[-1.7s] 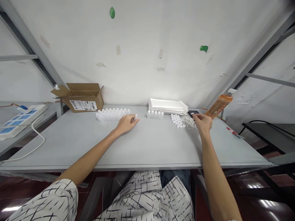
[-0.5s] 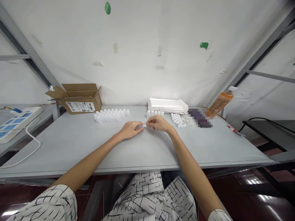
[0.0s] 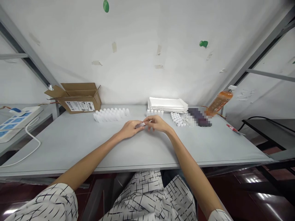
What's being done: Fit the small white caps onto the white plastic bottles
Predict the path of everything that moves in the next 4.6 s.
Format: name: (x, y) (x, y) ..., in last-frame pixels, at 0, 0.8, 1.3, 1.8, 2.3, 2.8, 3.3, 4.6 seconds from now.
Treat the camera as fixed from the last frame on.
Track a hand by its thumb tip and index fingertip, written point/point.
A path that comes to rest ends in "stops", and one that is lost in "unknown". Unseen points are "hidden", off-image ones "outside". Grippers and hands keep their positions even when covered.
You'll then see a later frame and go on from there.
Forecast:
small translucent white plastic bottle: (140, 125) (141, 127) (143, 126) (143, 126) (146, 123) (145, 125) (145, 125) (148, 99)
thin white plastic cap tether: (144, 124) (144, 125) (146, 125) (147, 125) (149, 121) (148, 124) (149, 124) (153, 98)
left hand: (145, 127)/(145, 126) (145, 128)/(144, 127) (146, 127)/(145, 127) (147, 127)/(146, 128) (150, 124)/(150, 127) (149, 127)/(149, 128) (149, 125)/(149, 127) (154, 99)/(154, 99)
right hand: (145, 124)/(143, 125) (146, 126)/(142, 125) (147, 126)/(144, 125) (147, 125)/(145, 125) (149, 121)/(147, 123) (150, 124)/(147, 125) (150, 124)/(147, 124) (154, 99)/(151, 99)

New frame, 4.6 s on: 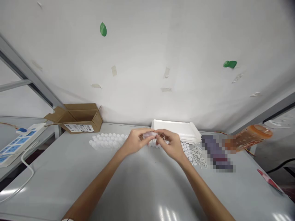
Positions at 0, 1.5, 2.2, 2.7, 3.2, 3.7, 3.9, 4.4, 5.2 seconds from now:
small translucent white plastic bottle: (148, 135) (151, 124) (151, 122) (151, 122) (151, 123) (151, 123) (152, 123) (151, 121) (152, 123)
thin white plastic cap tether: (154, 134) (157, 122) stops
left hand: (155, 137)/(156, 133) (155, 124)/(159, 121) (154, 121)/(159, 120) (154, 122)/(160, 119) (153, 123)/(157, 122) (154, 124)/(158, 123) (155, 124)/(159, 122) (156, 123)/(157, 119) (156, 123)/(160, 120)
right hand: (156, 136)/(152, 134) (157, 121)/(156, 119) (157, 121)/(155, 119) (159, 119)/(154, 120) (155, 122)/(154, 121) (156, 121)/(155, 122) (157, 121)/(157, 121) (157, 121)/(155, 119) (158, 121)/(157, 121)

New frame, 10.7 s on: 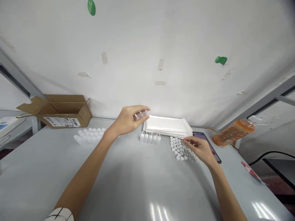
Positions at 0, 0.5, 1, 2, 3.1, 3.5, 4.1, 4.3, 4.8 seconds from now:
small translucent white plastic bottle: (141, 115) (143, 117) (147, 122) (140, 155) (136, 154) (138, 153) (137, 157) stops
thin white plastic cap tether: (148, 113) (149, 114) (154, 121) (146, 152) (141, 154) (142, 155) (141, 158) (141, 157) hidden
small white cap: hidden (175, 147) (176, 141) (151, 152) (142, 161) stops
left hand: (149, 116)/(150, 112) (149, 119)/(149, 115) (155, 126)/(154, 121) (148, 160)/(148, 152) (140, 156)/(143, 153) (142, 158)/(145, 151) (143, 158)/(141, 155) (141, 153)/(139, 154) (140, 153)/(138, 155)
right hand: (183, 140)/(183, 142) (175, 147)/(174, 148) (176, 140)/(176, 142) (152, 152)/(155, 148) (143, 164)/(144, 157) (142, 167)/(142, 156) (139, 166)/(140, 159) (139, 166)/(140, 159) (139, 162)/(144, 166)

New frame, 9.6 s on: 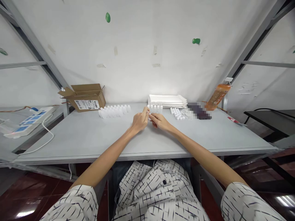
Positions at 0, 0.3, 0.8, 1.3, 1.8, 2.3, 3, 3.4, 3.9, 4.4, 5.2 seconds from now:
small translucent white plastic bottle: (148, 116) (148, 116) (148, 117) (150, 121) (150, 123) (149, 120) (148, 113) stops
small white cap: (150, 116) (149, 117) (149, 117) (151, 115) (151, 116) (153, 114) (154, 111) stops
left hand: (148, 112)/(150, 113) (147, 111)/(150, 112) (147, 111)/(150, 112) (149, 117)/(150, 118) (148, 118)/(149, 119) (149, 115)/(150, 114) (151, 112)/(149, 111) stops
right hand: (149, 115)/(153, 121) (148, 116)/(150, 122) (149, 114)/(155, 122) (152, 113)/(153, 115) (152, 117)/(151, 117) (154, 115)/(152, 115) (155, 110)/(154, 110) stops

